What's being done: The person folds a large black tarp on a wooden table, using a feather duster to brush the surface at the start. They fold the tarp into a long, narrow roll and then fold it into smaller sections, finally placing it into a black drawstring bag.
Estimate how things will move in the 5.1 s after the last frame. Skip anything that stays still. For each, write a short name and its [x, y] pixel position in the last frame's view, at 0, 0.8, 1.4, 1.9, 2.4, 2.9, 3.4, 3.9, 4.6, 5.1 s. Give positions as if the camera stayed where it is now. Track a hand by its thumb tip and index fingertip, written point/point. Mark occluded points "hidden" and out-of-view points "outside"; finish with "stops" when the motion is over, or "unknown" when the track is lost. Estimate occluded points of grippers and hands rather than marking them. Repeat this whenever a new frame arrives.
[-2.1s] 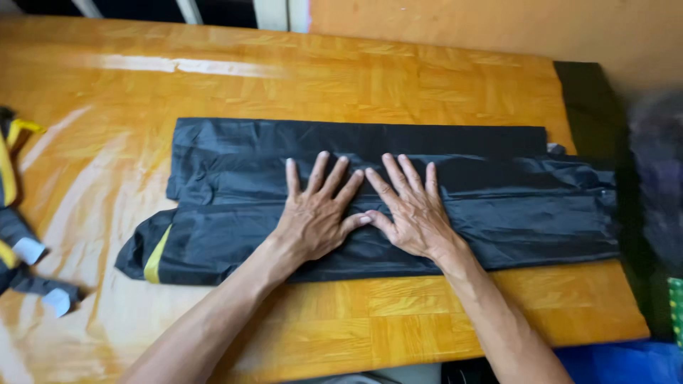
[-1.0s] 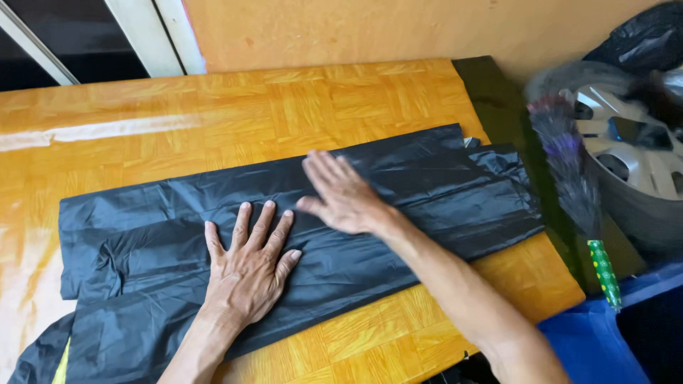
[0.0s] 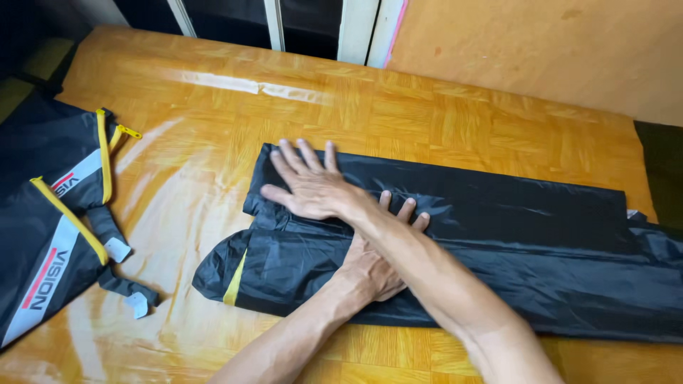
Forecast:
black tarp: [438, 247] [408, 247] [411, 247] [436, 242] [420, 235] [420, 242] [433, 251] [447, 246] [447, 247] [459, 252]
left hand: [413, 266]/[422, 231] [431, 256]/[427, 218] [426, 255]/[426, 218] [429, 257]/[430, 217] [427, 257]/[428, 217] [426, 258]/[428, 218] [430, 255]/[430, 218] [477, 288]/[470, 233] [302, 275]/[286, 224] [468, 324]/[465, 252]
right hand: [260, 191]/[276, 156] [551, 180]/[567, 172] [482, 263]/[504, 222] outside/[462, 296] [648, 307]/outside [574, 292]/[613, 273] [437, 234]/[453, 182] [439, 229]/[453, 180] stops

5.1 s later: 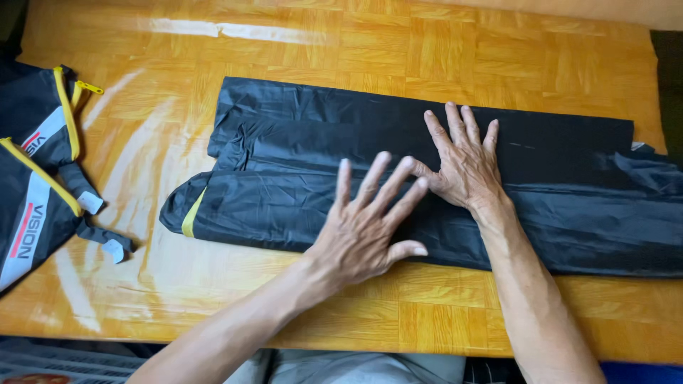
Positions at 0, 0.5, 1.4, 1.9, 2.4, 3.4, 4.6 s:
black tarp: [427, 183] [425, 182] [395, 184] [404, 185] [410, 181] [410, 209] [411, 209]
left hand: [428, 252]/[427, 181] [416, 209]/[411, 157] [406, 198]/[413, 159] [394, 196]/[398, 162] [416, 241]/[403, 195] [410, 260]/[393, 201] [393, 254]/[381, 218]
right hand: [409, 162]/[428, 112] [430, 144]/[446, 96] [618, 220]/[661, 190] [414, 165]/[412, 87] [416, 150]/[415, 106] [438, 186]/[444, 171] [397, 245]/[379, 192]

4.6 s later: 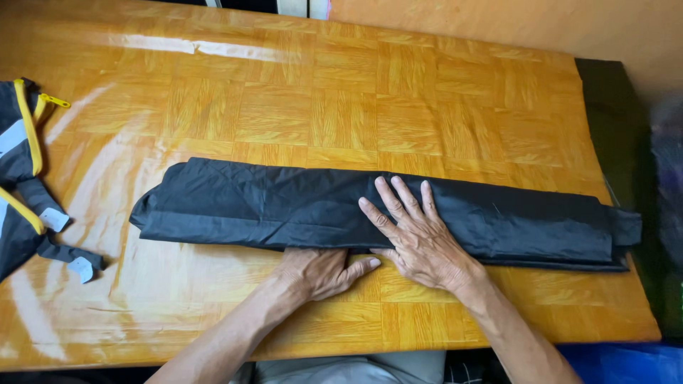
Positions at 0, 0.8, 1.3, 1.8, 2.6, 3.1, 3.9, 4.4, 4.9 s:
black tarp: [390, 213] [394, 217] [393, 219] [393, 216] [391, 214] [380, 182] [380, 182] [390, 180] [379, 181]
left hand: [376, 255]/[362, 225] [362, 257]/[325, 232] [158, 240]/[138, 209] [353, 235]/[328, 171] [329, 228]/[317, 169] [323, 195]/[311, 144] [326, 198]/[313, 143] [280, 175]/[253, 130] [267, 167]/[250, 131]
right hand: [378, 250]/[359, 200] [367, 244]/[353, 205] [368, 246]/[353, 206] [365, 245]/[351, 204] [322, 220]/[320, 175] [318, 191]/[316, 148] [362, 179]/[369, 144] [370, 184]/[389, 141] [273, 197]/[278, 140]

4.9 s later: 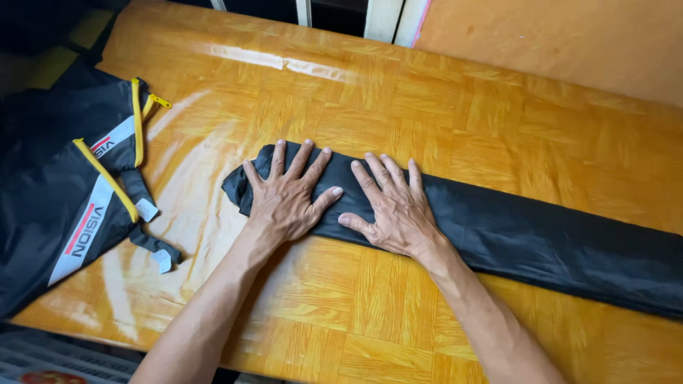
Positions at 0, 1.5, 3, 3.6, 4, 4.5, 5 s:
black tarp: [454, 224] [464, 226] [426, 217] [426, 218] [427, 219] [441, 222] [435, 221]
left hand: [342, 190]/[329, 151] [338, 173]/[306, 137] [448, 232]/[446, 183] [497, 259]/[496, 197] [522, 268]/[526, 210] stops
right hand: [342, 220]/[355, 163] [338, 227]/[359, 161] [424, 237]/[458, 173] [515, 223]/[547, 190] [569, 233]/[601, 208] [553, 227]/[565, 193] [562, 230]/[571, 209]

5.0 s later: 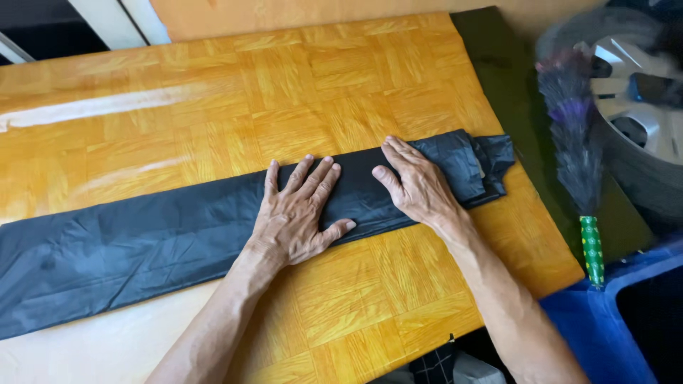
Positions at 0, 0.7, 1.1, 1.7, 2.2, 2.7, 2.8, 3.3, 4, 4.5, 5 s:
black tarp: [261, 220] [253, 220] [257, 220] [262, 220] [258, 220] [254, 223] [256, 223] [253, 223] [256, 224] [253, 223] [249, 226]
left hand: [350, 228]/[338, 166] [348, 228]/[337, 169] [351, 229]/[338, 167] [350, 231]/[339, 168] [351, 233]/[338, 169] [349, 233]/[336, 168] [350, 233]/[337, 168] [349, 234]/[337, 171] [351, 234]/[338, 169] [315, 234]/[290, 170] [276, 235]/[266, 173]
right hand: [376, 170]/[381, 145] [307, 184]/[315, 130] [435, 139]/[464, 121] [416, 174]/[431, 125] [419, 158]/[430, 103] [391, 154]/[413, 131] [429, 145]/[448, 126] [330, 208]/[341, 152] [392, 156]/[393, 119] [325, 188]/[330, 150] [247, 234]/[263, 172]

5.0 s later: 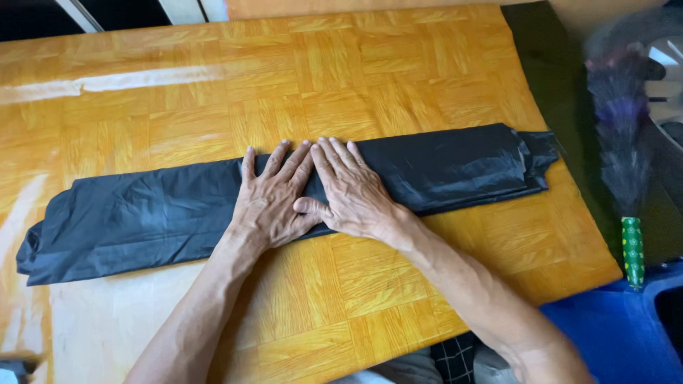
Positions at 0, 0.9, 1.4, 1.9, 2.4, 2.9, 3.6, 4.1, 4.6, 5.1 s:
black tarp: [297, 197] [296, 200] [302, 195] [307, 194] [332, 198] [331, 198] [327, 197] [328, 197] [321, 204] [324, 200]
left hand: [321, 209]/[315, 148] [336, 220]/[315, 150] [296, 218]/[269, 154] [287, 200]/[266, 149] [302, 211]/[277, 155] [265, 199]/[244, 153] [267, 208]/[253, 157] [246, 213]/[219, 157] [236, 227]/[207, 175] [221, 216]/[182, 163]
right hand: [295, 205]/[312, 148] [315, 182]/[329, 134] [308, 190]/[324, 139] [266, 240]/[270, 153] [295, 243]/[298, 154] [294, 240]/[295, 154] [264, 253]/[250, 171] [264, 251]/[249, 167] [260, 264]/[239, 181] [253, 258]/[237, 173]

